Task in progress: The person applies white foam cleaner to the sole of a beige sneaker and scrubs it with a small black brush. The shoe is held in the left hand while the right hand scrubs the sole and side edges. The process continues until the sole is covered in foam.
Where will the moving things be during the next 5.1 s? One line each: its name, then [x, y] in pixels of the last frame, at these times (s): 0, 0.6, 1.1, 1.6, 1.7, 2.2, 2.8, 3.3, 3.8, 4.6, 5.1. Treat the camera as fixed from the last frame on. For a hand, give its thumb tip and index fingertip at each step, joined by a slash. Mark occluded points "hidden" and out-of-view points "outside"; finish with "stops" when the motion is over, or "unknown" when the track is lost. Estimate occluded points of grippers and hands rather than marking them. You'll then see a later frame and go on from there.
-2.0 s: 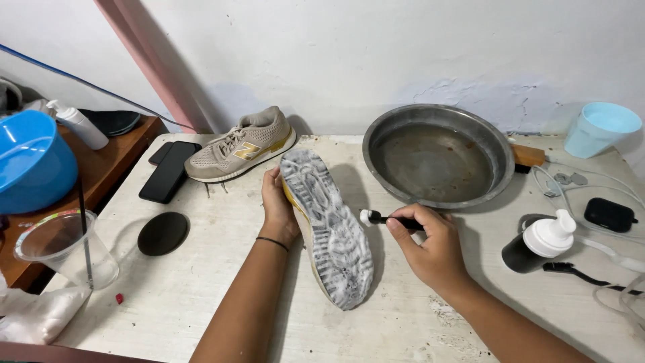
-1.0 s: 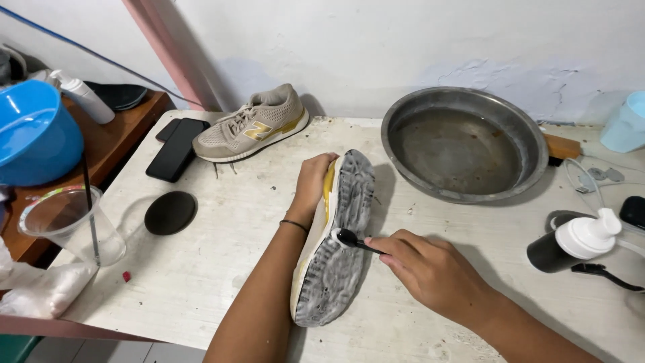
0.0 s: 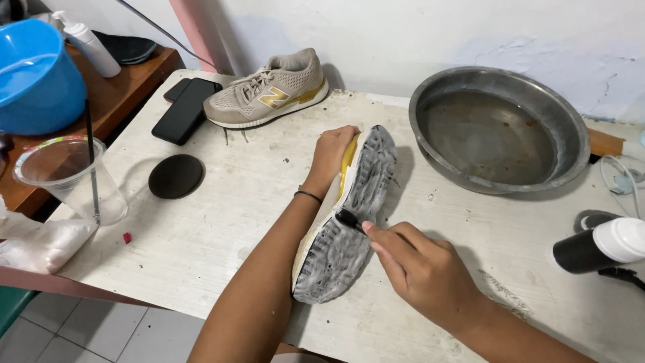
beige sneaker with foamy sole: [346, 215] [359, 204] [356, 203] [361, 209] [361, 209] [355, 208] [350, 205] [353, 206] stops
small black brush: [370, 233] [383, 225] [385, 240] [389, 237] [385, 229] [406, 230] [383, 247] [371, 236] [371, 250] [362, 244] [378, 266]
left hand: [355, 130]/[346, 150] [372, 125]/[354, 140] [364, 123]/[348, 138] [370, 129]/[353, 144] [373, 129]/[356, 145] [367, 125]/[349, 141] [362, 124]/[344, 140] [366, 123]/[350, 143] [365, 124]/[348, 143] [363, 122]/[347, 140] [367, 126]/[347, 141]
right hand: [376, 245]/[366, 226] [390, 237]/[383, 218] [394, 257]/[385, 237] [397, 252]/[391, 231] [391, 242]/[388, 222] [409, 240]/[411, 220] [391, 262]/[382, 244] [375, 249]/[370, 228] [379, 267]/[371, 243] [370, 259]/[363, 245] [384, 275]/[379, 262]

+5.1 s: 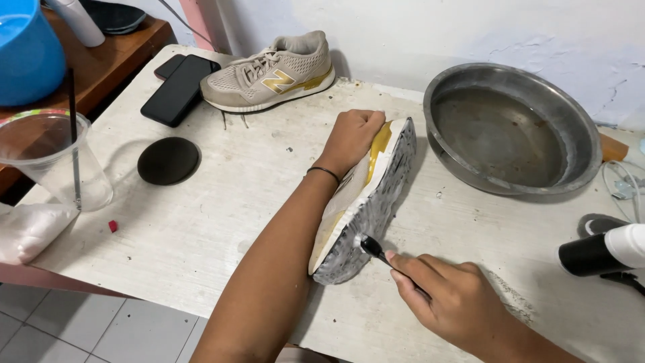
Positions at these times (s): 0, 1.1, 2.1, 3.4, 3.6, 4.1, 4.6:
small black brush: [391, 263] [386, 267] [381, 271] [366, 274] [381, 276] [367, 283] [382, 284]
left hand: [379, 116]/[358, 131] [381, 117]/[362, 129] [366, 110]/[348, 125] [361, 109]/[345, 129] [360, 110]/[343, 129] [365, 112]/[349, 131] [364, 112]/[348, 129]
right hand: [397, 273]/[393, 260] [386, 277]/[386, 263] [385, 278]/[381, 263] [372, 282]/[371, 277] [387, 285]/[381, 278] [371, 288]/[358, 279] [393, 292]/[379, 284]

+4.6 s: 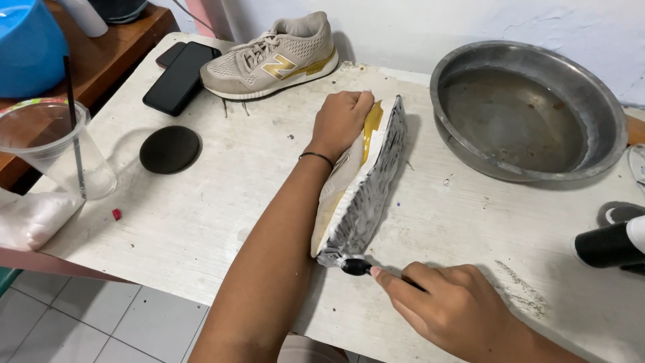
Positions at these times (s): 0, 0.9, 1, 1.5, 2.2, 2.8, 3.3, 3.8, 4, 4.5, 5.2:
beige sneaker with foamy sole: [360, 182] [352, 181] [350, 179] [349, 183] [353, 188] [342, 186] [334, 181] [334, 178] [330, 177] [317, 168] [340, 174]
small black brush: [381, 273] [389, 257] [379, 251] [428, 209] [431, 217] [435, 217] [428, 220] [423, 229] [420, 229] [418, 238] [415, 233]
left hand: [366, 96]/[349, 114] [363, 91]/[344, 111] [361, 87]/[345, 105] [364, 74]/[383, 89] [376, 106]/[378, 106] [348, 96]/[347, 83] [320, 90]/[323, 81] [310, 92]/[311, 81] [307, 87]/[310, 76] [288, 85]/[294, 69] [319, 78]/[325, 98]
right hand: [393, 282]/[378, 273] [391, 263]/[385, 255] [382, 257]/[372, 248] [438, 220]/[429, 209] [411, 216]/[415, 218] [431, 221]/[435, 223] [415, 224]/[422, 226] [403, 229]/[418, 237] [405, 230]/[417, 239] [396, 238]/[407, 243] [385, 235]/[397, 237]

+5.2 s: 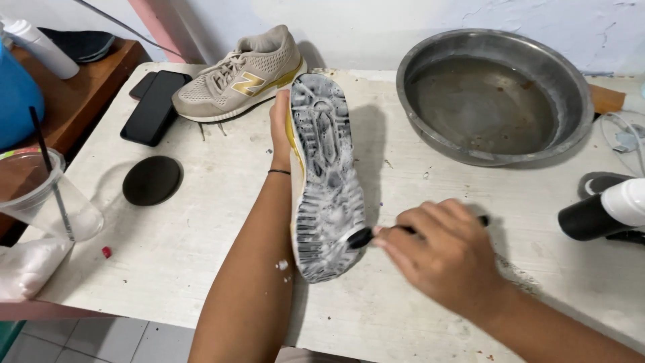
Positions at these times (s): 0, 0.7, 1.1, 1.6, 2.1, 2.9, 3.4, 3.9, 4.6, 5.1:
beige sneaker with foamy sole: [324, 178] [347, 189] [356, 194] [348, 187] [337, 186] [334, 184] [327, 188] [336, 175] [353, 221] [381, 321]
small black brush: [398, 231] [399, 230] [407, 206] [410, 225] [409, 229] [403, 232] [414, 216] [404, 214] [460, 329] outside
left hand: [291, 87]/[299, 106] [338, 91]/[334, 113] [357, 102]/[348, 118] [337, 96]/[328, 117] [314, 95]/[319, 111] [310, 91]/[309, 113] [312, 100]/[320, 114] [325, 74]/[339, 92] [309, 138]/[325, 145] [430, 231]/[431, 216]
right hand: [370, 236]/[381, 237] [373, 231]/[391, 237] [389, 210]/[404, 210] [385, 223]/[404, 233] [380, 233]/[394, 232] [379, 238]/[387, 235] [411, 219]/[401, 217] [405, 217]/[402, 209] [461, 338]/[446, 317] outside

